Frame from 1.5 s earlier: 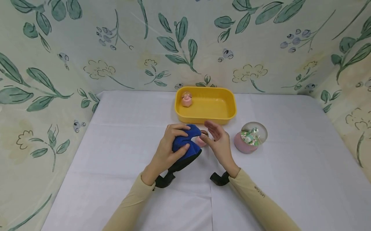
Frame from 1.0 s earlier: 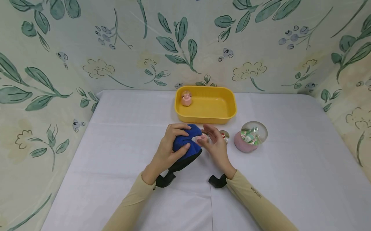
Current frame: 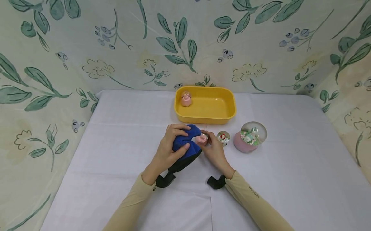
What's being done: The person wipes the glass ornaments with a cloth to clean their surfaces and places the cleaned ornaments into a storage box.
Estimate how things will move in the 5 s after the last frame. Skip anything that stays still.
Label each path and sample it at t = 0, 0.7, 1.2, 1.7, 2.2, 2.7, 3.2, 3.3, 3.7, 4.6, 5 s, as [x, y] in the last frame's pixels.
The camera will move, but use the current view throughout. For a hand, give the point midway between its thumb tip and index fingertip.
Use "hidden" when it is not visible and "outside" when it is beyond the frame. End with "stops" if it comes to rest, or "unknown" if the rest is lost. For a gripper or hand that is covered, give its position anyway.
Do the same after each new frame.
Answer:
blue and black cleaning cloth: [185, 146] [185, 145] [185, 143] [186, 141] [187, 139] [193, 137] [200, 140] [202, 140] [203, 142] [201, 142] [197, 140]
small snow globe with pink faceted base: [202, 138] [201, 136] [208, 130] [214, 126] [210, 129] [211, 131] [213, 135] [214, 136] [216, 137] [215, 137] [211, 134]
right hand: [203, 138] [203, 138] [209, 129] [216, 128] [217, 128] [218, 132] [221, 139] [222, 140] [219, 137] [217, 140] [216, 140]

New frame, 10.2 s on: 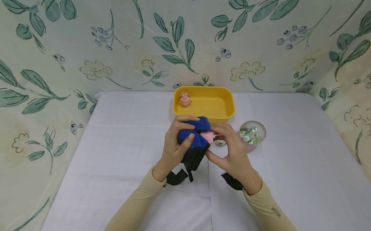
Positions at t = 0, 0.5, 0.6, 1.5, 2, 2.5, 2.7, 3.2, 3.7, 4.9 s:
blue and black cleaning cloth: [194, 142] [195, 144] [196, 144] [195, 143] [193, 141] [188, 137] [186, 135] [187, 135] [188, 137] [197, 144]
small snow globe with pink faceted base: [206, 137] [207, 140] [208, 140] [208, 140] [207, 140] [209, 138] [211, 136] [223, 132] [222, 130] [210, 137]
left hand: [196, 132] [198, 137] [198, 137] [200, 139] [196, 138] [190, 131] [188, 128] [189, 127] [192, 128] [204, 135]
right hand: [211, 140] [211, 141] [211, 140] [211, 143] [212, 144] [214, 140] [215, 138] [222, 130] [222, 131] [218, 139]

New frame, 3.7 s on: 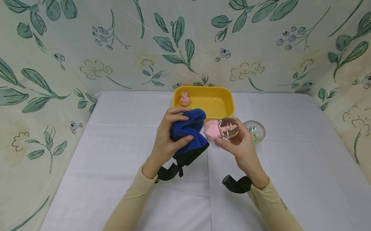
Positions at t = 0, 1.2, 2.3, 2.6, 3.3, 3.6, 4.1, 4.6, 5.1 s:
blue and black cleaning cloth: [188, 136] [197, 143] [195, 143] [197, 144] [193, 141] [196, 142] stops
small snow globe with pink faceted base: [222, 130] [210, 136] [208, 136] [210, 138] [205, 134] [208, 136] [209, 137] [209, 137] [210, 140]
left hand: [192, 127] [204, 134] [200, 132] [203, 136] [198, 130] [201, 133] [202, 135] [200, 132] [202, 136]
right hand: [222, 130] [217, 139] [217, 139] [219, 141] [216, 137] [216, 139] stops

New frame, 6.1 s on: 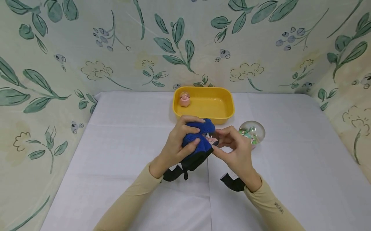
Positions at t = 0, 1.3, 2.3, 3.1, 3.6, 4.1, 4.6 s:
blue and black cleaning cloth: [196, 144] [193, 141] [193, 141] [195, 142] [185, 135] [180, 136] [182, 139]
small snow globe with pink faceted base: [209, 139] [206, 135] [207, 136] [208, 138] [209, 131] [211, 121] [208, 100]
left hand: [202, 137] [196, 131] [197, 134] [199, 139] [187, 129] [181, 127] [185, 130]
right hand: [216, 139] [214, 134] [213, 135] [216, 138] [217, 131] [217, 114] [212, 93]

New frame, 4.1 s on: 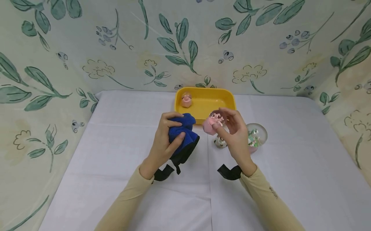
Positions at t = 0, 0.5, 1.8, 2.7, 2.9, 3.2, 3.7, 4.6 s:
blue and black cleaning cloth: [183, 138] [186, 140] [186, 145] [189, 146] [189, 146] [190, 147] stops
small snow globe with pink faceted base: [214, 123] [212, 102] [201, 96] [199, 100] stops
left hand: [185, 128] [189, 132] [191, 135] [194, 137] [195, 137] [196, 138] stops
right hand: [220, 116] [216, 94] [204, 89] [202, 95] [202, 95] [202, 96] [206, 93] [228, 94]

